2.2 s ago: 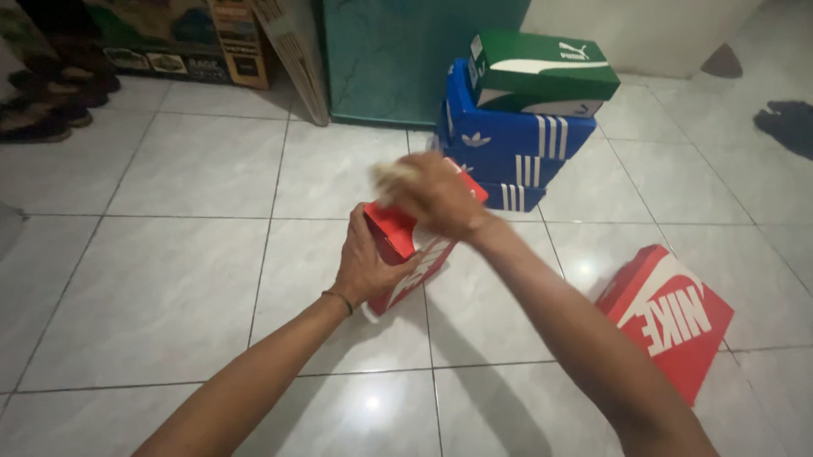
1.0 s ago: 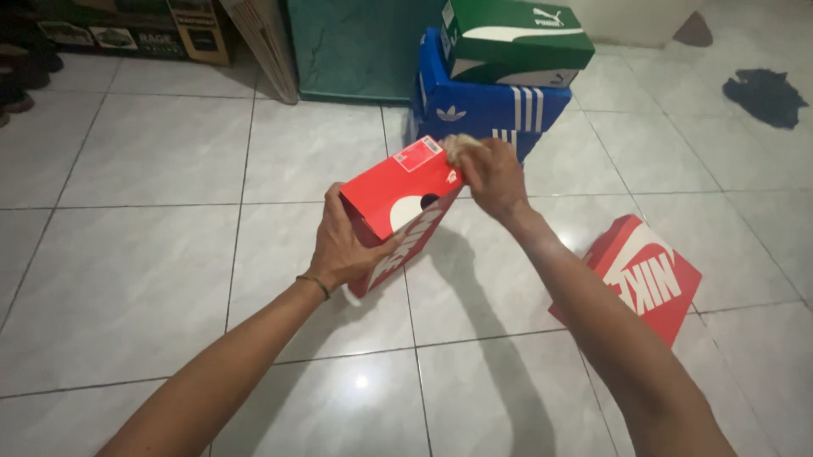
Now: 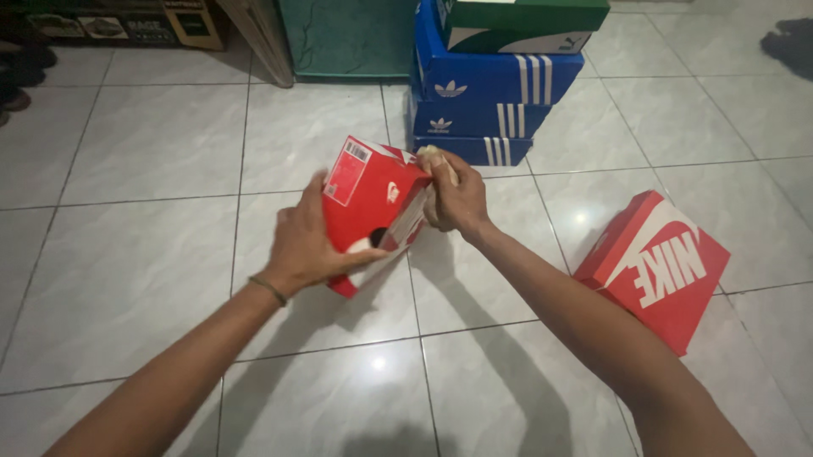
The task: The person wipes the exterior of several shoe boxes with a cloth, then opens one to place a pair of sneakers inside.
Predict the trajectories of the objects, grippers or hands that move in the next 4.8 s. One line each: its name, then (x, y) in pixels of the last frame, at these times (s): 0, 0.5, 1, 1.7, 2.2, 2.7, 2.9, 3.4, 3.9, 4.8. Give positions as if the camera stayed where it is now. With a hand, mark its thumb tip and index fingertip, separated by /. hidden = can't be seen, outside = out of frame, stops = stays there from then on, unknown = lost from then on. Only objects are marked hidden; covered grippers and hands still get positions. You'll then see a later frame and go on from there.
red Nike shoe box: (375, 209) (361, 211) (400, 213) (378, 234) (391, 228) (401, 252) (398, 254) (387, 239) (391, 248) (393, 249)
beige cloth: (433, 171) (425, 182) (319, 220) (439, 180) (379, 194) (481, 208) (483, 222) (473, 233) (326, 291) (339, 293)
left hand: (380, 254)/(322, 174) (356, 244)/(310, 172) (352, 291)/(315, 223) (349, 301)/(314, 246) (353, 297)/(325, 251) (336, 303)/(317, 240) (336, 311)/(315, 244) (363, 312)/(323, 255) (353, 323)/(332, 246) (353, 327)/(335, 269)
right hand: (435, 160)/(432, 153) (427, 177)/(423, 167) (326, 245)/(315, 211) (437, 193)/(435, 177) (381, 209)/(370, 191) (497, 185)/(489, 186) (490, 204)/(479, 214) (477, 213)/(476, 213) (335, 321)/(312, 286) (349, 326)/(333, 292)

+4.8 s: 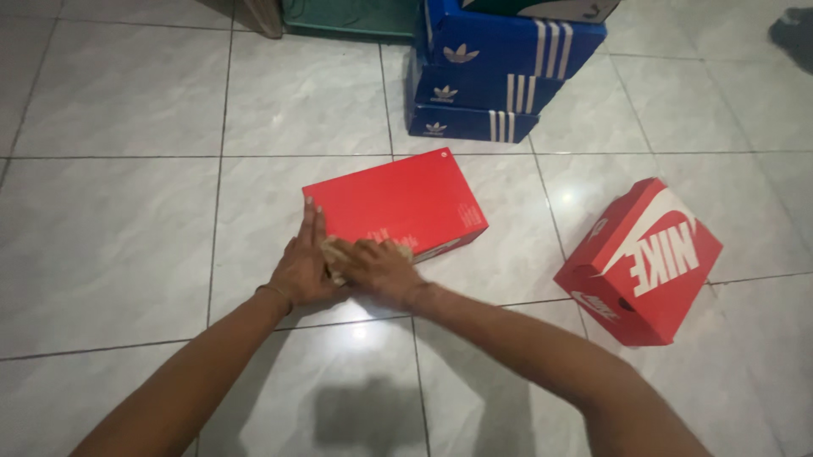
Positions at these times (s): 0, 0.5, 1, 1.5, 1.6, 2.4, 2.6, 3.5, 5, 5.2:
red Nike shoe box: (395, 212) (390, 229) (408, 219) (413, 220) (413, 218) (413, 221) (398, 224) (365, 192) (349, 168) (351, 178)
beige cloth: (338, 256) (457, 190) (383, 196) (321, 223) (319, 224) (325, 194) (448, 158) (386, 124) (399, 126) (398, 134)
left hand: (351, 292)/(333, 230) (358, 282)/(320, 206) (361, 274)/(319, 206) (369, 281)/(334, 232) (366, 279)/(334, 245) (362, 279)/(318, 212) (360, 280)/(317, 209) (324, 211)/(290, 213) (302, 146)/(279, 102) (316, 163)/(285, 111)
right hand: (347, 290)/(332, 256) (451, 192)/(445, 185) (399, 211)/(382, 205) (330, 229)/(320, 218) (326, 239)/(305, 215) (343, 205)/(325, 191) (440, 159)/(439, 159) (392, 100)/(385, 82) (373, 142)/(379, 100) (362, 184)/(376, 103)

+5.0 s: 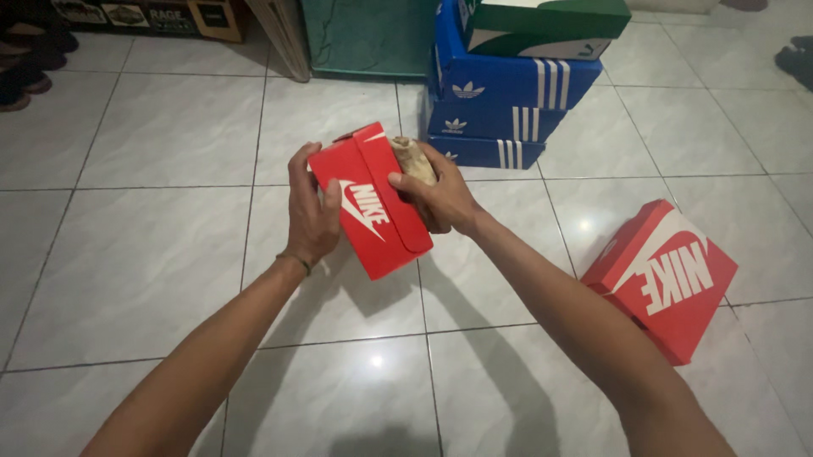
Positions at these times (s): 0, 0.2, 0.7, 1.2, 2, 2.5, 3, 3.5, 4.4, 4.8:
red Nike shoe box: (371, 201) (373, 209) (380, 192) (391, 214) (389, 208) (398, 210) (394, 220) (391, 205) (402, 221) (387, 211)
beige cloth: (414, 165) (413, 172) (426, 212) (440, 240) (449, 229) (406, 202) (373, 196) (381, 134) (504, 250) (445, 235)
left hand: (332, 183)/(314, 148) (343, 197)/(319, 154) (374, 214)/(350, 186) (382, 233)/(361, 208) (389, 242)/(363, 202) (414, 272)/(374, 202) (414, 267)/(358, 198) (415, 262)/(360, 197) (391, 239)/(359, 207) (392, 234)/(361, 203)
right hand: (392, 178)/(397, 144) (382, 214)/(395, 147) (401, 247)/(417, 184) (425, 196)/(437, 194) (427, 224)/(452, 202) (412, 212)/(404, 181) (385, 204)/(373, 183) (389, 135)/(390, 117) (487, 239)/(487, 246) (423, 210)/(418, 202)

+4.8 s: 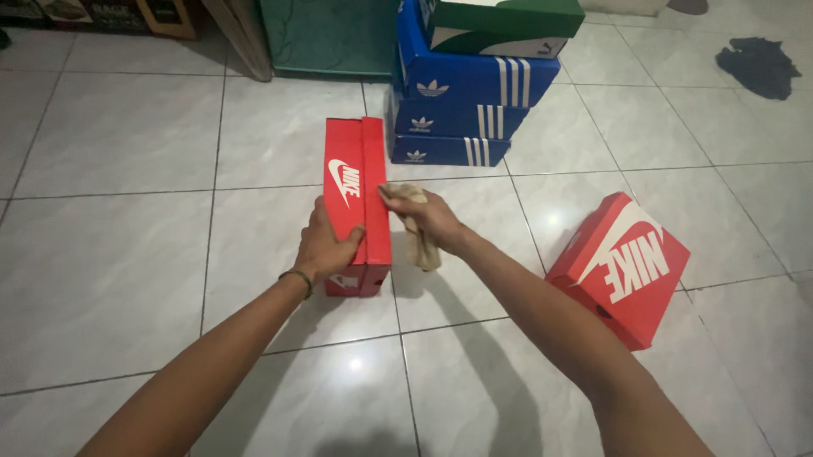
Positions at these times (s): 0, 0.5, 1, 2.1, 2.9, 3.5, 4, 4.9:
red Nike shoe box: (357, 203) (362, 192) (426, 226) (533, 229) (501, 219) (471, 205) (432, 182) (411, 162)
red Nike shoe box: (621, 267) (621, 267) (665, 237) (680, 200) (698, 205) (812, 220) stops
beige cloth: (415, 228) (429, 242) (602, 221) (679, 240) (599, 240) (530, 244) (499, 241) (485, 232)
left hand: (361, 227)/(330, 196) (383, 224)/(337, 190) (399, 243)/(399, 253) (506, 239)/(495, 245) (472, 215)/(467, 226) (434, 207)/(436, 213) (389, 191)/(401, 200) (368, 166)/(371, 175)
right hand: (392, 203)/(389, 195) (418, 211)/(410, 209) (575, 224)/(618, 216) (647, 230)/(678, 210) (591, 237)/(604, 227) (528, 201)/(525, 205) (488, 202)/(483, 214) (490, 168)/(465, 198)

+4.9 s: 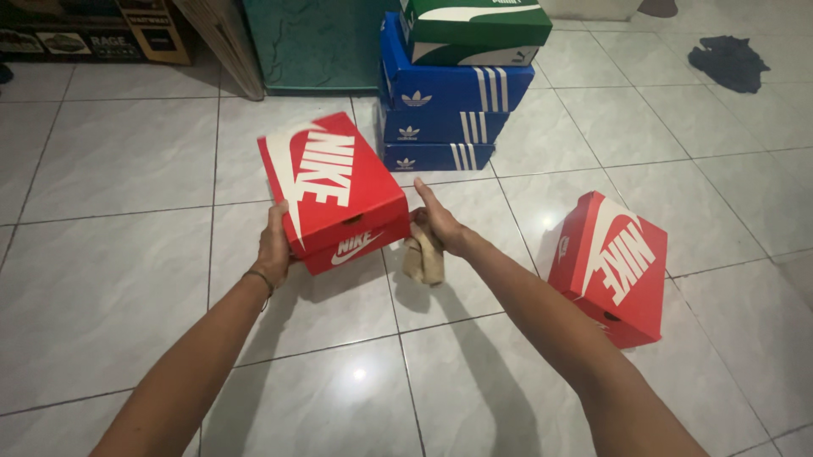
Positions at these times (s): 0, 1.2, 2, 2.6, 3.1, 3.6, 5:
red Nike shoe box: (335, 192) (330, 200) (322, 217) (310, 228) (296, 196) (300, 203) (281, 108)
beige cloth: (423, 255) (432, 248) (437, 238) (437, 236) (413, 256) (396, 272) (424, 190)
left hand: (282, 201)/(298, 208) (262, 191)/(300, 200) (246, 201)/(276, 210) (237, 206)/(261, 217) (242, 199)/(269, 209) (316, 224)/(322, 221) (126, 55)/(195, 109)
right hand: (417, 190)/(402, 221) (422, 173)/(404, 224) (433, 165)/(406, 196) (424, 177)/(413, 199) (402, 195)/(401, 204) (374, 212)/(359, 230) (425, 109)/(402, 144)

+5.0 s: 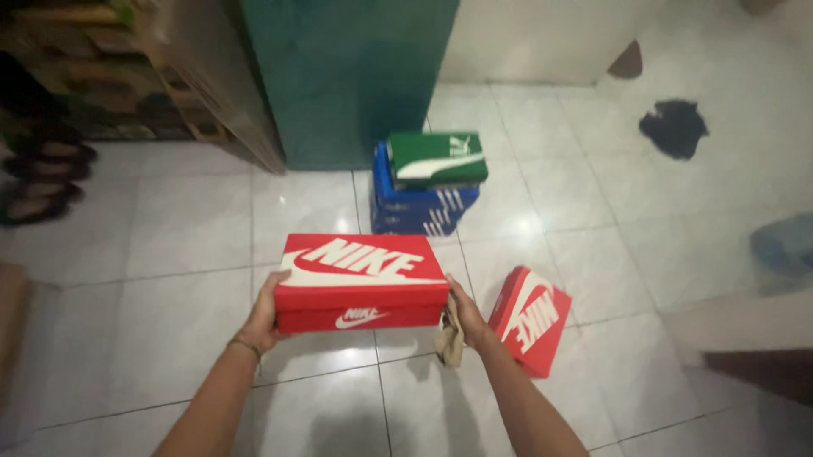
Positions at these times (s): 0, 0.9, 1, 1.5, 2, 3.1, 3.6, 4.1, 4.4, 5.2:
red Nike shoe box: (362, 281) (92, 211) (4, 258) hidden hidden hidden hidden hidden hidden hidden
beige cloth: (450, 335) (363, 339) (254, 431) hidden hidden hidden hidden hidden hidden hidden
left hand: (285, 269)/(308, 280) outside outside unknown
right hand: (450, 277)/(433, 293) (348, 136)/(336, 188) (296, 163)/(282, 205) outside unknown

